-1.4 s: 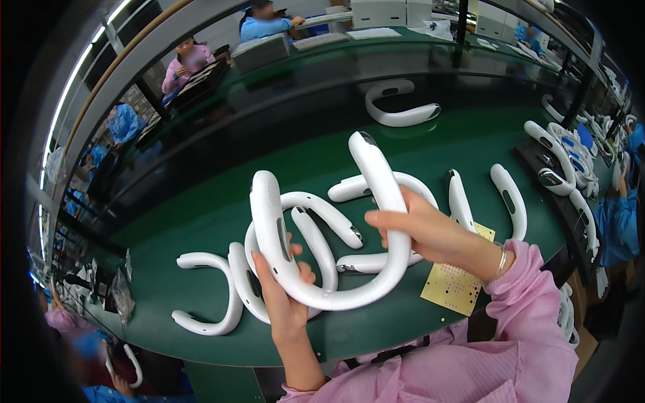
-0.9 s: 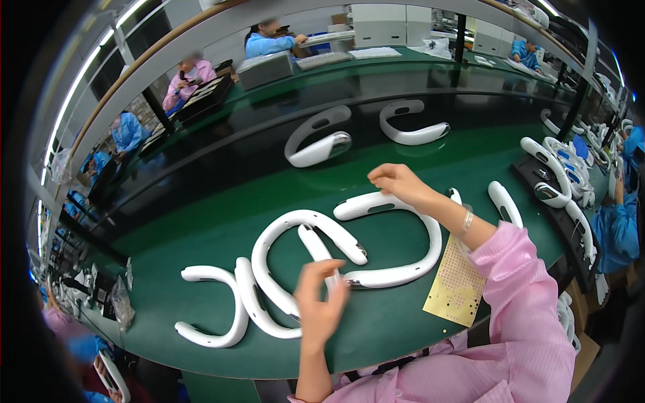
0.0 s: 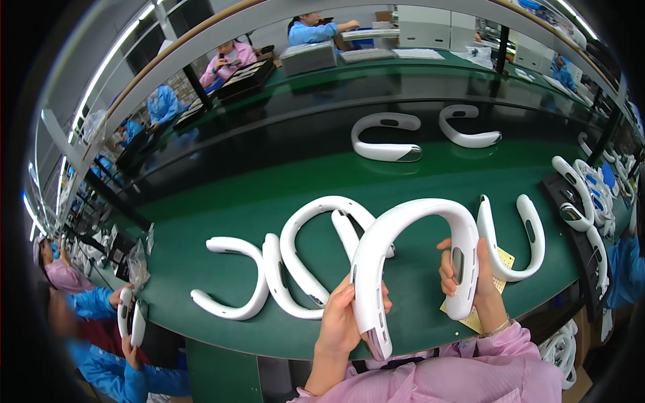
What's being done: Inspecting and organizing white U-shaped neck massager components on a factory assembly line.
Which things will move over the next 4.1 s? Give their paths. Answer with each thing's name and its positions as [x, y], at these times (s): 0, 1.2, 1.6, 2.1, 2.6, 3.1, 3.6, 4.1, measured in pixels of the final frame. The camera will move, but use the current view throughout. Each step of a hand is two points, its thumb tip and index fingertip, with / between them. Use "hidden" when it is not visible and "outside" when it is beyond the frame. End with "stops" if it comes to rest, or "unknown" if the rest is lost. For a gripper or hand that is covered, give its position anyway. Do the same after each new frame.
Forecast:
white U-shaped neck massager: [423, 207] [413, 197] [417, 204] [383, 212] [422, 212] [423, 253] [392, 309] [356, 150]
left hand: [347, 281]/[375, 271] [350, 262]/[388, 257] [340, 272]/[376, 268] [352, 265]/[339, 248] [351, 268]/[366, 257] [366, 304]/[334, 263] [296, 242]/[336, 255] [373, 293]/[357, 271]
right hand: [487, 235]/[441, 247] [469, 220]/[430, 243] [467, 226]/[427, 246] [456, 267]/[430, 238] [455, 266]/[434, 244] [455, 246]/[465, 203] [448, 197]/[426, 222] [428, 133]/[417, 143]

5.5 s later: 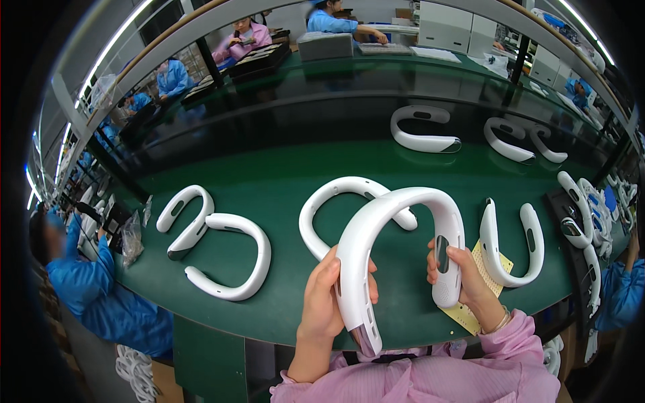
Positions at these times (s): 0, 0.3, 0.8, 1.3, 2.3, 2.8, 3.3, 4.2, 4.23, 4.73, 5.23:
white U-shaped neck massager: [413, 194] [407, 194] [419, 193] [425, 195] [403, 201] [413, 266] [379, 325] [320, 221] [321, 219] [359, 130] [475, 132]
white U-shaped neck massager: [315, 198] [315, 198] [315, 198] [315, 198] [315, 198] [315, 198] [315, 198] [315, 198] [315, 198] [315, 198] [378, 178]
left hand: [331, 260]/[363, 247] [335, 254]/[372, 245] [369, 258]/[396, 249] [379, 263]/[401, 250] [365, 259]/[363, 245] [372, 320]/[347, 264] [301, 239]/[344, 248] [336, 237]/[331, 218] [337, 236]/[332, 217] [316, 225]/[286, 215] [367, 248]/[333, 210]
right hand: [449, 248]/[430, 245] [446, 245]/[426, 250] [446, 241]/[419, 246] [445, 243]/[417, 246] [452, 276]/[457, 231] [470, 244]/[483, 212] [465, 217]/[443, 235] [430, 316]/[417, 285] [430, 316]/[416, 285] [415, 188]/[412, 169] [414, 232]/[421, 210]

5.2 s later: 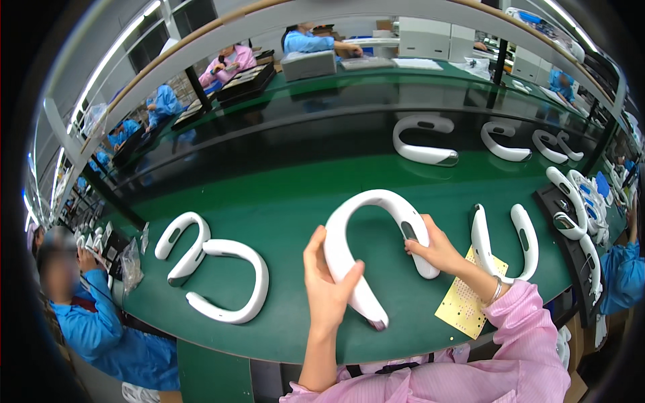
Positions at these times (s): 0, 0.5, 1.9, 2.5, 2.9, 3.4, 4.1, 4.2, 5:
white U-shaped neck massager: [367, 197] [387, 190] [392, 207] [360, 211] [386, 198] [406, 206] [410, 212] [412, 211] [406, 210]
yellow sticker sheet: [471, 294] [471, 294] [471, 294] [471, 294] [471, 294] [464, 309] [458, 329] stops
left hand: [360, 268]/[325, 233] [368, 275]/[366, 246] [358, 268]/[386, 256] [351, 244]/[371, 235] [367, 227]/[385, 216] [374, 225]/[399, 220] [366, 240]/[388, 232] stops
right hand: [406, 247]/[411, 224] [428, 282]/[446, 233] [424, 258]/[409, 265] [427, 277]/[428, 250] [429, 321]/[416, 276] [436, 352]/[442, 326] [464, 336]/[478, 315] [464, 336]/[478, 316] [469, 331]/[475, 326]

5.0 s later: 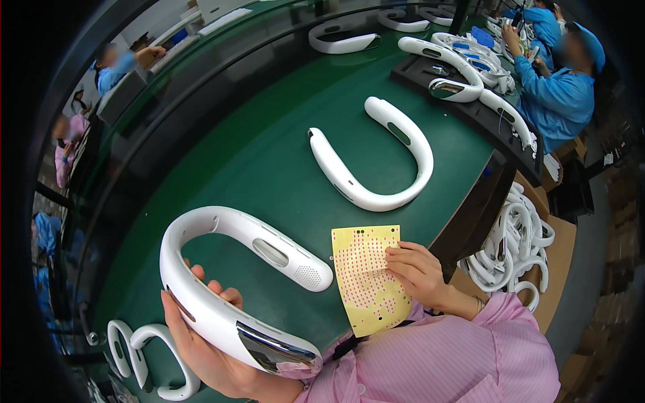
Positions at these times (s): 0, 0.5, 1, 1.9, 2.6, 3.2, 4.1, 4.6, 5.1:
white U-shaped neck massager: [187, 224] [187, 225] [179, 232] [128, 300] [509, 137] [527, 234] hidden hidden hidden
white U-shaped neck massager: [179, 352] [179, 352] [179, 352] [179, 352] hidden hidden [169, 366] [208, 243] [197, 235]
yellow sticker sheet: [371, 279] [368, 276] [366, 277] [327, 307] [373, 281] [302, 233] [299, 237] stops
left hand: [164, 296]/[180, 263] [164, 295]/[178, 263] [164, 301]/[180, 270] [154, 344]/[156, 305] [359, 324]/[357, 288] [295, 278]/[287, 250] outside [200, 384]/[216, 327] [188, 359]/[208, 318]
right hand: [391, 271]/[392, 265] [394, 273]/[392, 264] [395, 268]/[394, 261] [287, 344]/[285, 343] [481, 235]/[520, 203] [514, 250]/[521, 251] [317, 304]/[289, 214] [310, 261]/[281, 259] [294, 248]/[274, 253]

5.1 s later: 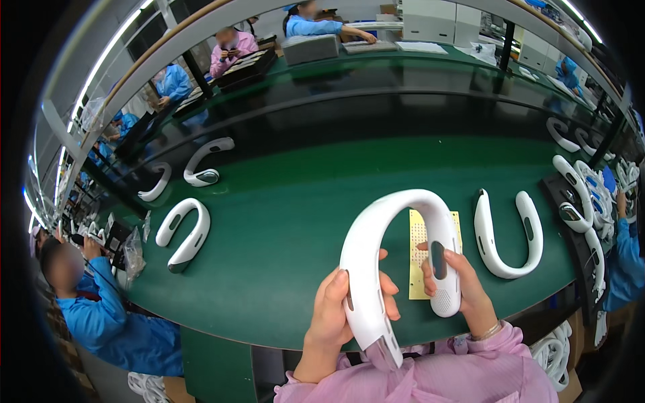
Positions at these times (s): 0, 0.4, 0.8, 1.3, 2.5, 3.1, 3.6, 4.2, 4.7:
white U-shaped neck massager: [403, 198] [403, 194] [406, 201] [359, 205] [367, 318] [319, 243] [318, 204] [374, 119] [393, 116]
white U-shaped neck massager: [190, 170] [190, 170] [190, 170] [190, 170] [190, 170] [190, 170] [190, 170] [190, 170] [240, 175]
left hand: [340, 268]/[377, 252] [391, 254]/[410, 246] [377, 269]/[398, 255] [301, 253]/[329, 240] [310, 230]/[347, 241] [339, 227]/[334, 219] [328, 231]/[323, 222] [305, 220]/[299, 208] [279, 212]/[283, 206]
right hand: [448, 250]/[421, 248] [430, 243]/[408, 250] [431, 247]/[411, 253] [442, 287]/[418, 248] [442, 200]/[429, 215] [419, 190]/[396, 194] [411, 277]/[386, 254] [365, 154]/[351, 132] [321, 186]/[325, 173]

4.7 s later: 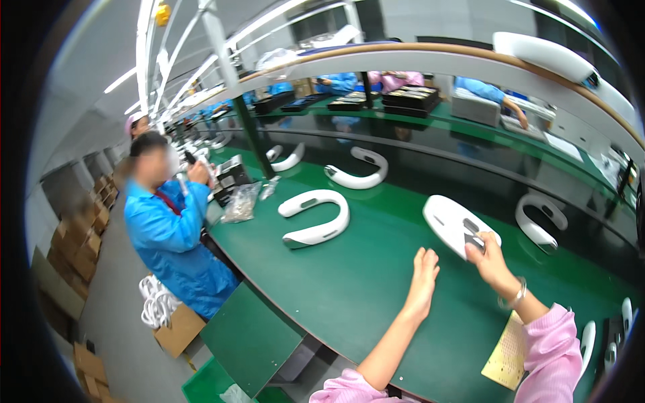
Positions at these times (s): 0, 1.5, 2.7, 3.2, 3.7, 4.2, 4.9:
white U-shaped neck massager: [439, 213] [526, 269] [555, 273] [549, 274] [526, 270] [528, 284] [544, 337]
left hand: [427, 253]/[425, 249] [477, 310]/[483, 295] [505, 324]/[511, 309] [494, 293]/[516, 292] [468, 294]/[497, 281] [446, 310]/[473, 292] [485, 358]/[482, 298]
right hand: [466, 249]/[472, 239] [453, 385]/[474, 352] [476, 394]/[472, 375] [535, 328]/[526, 318] [567, 337]/[567, 316] [546, 353]/[529, 335] [543, 355]/[560, 339]

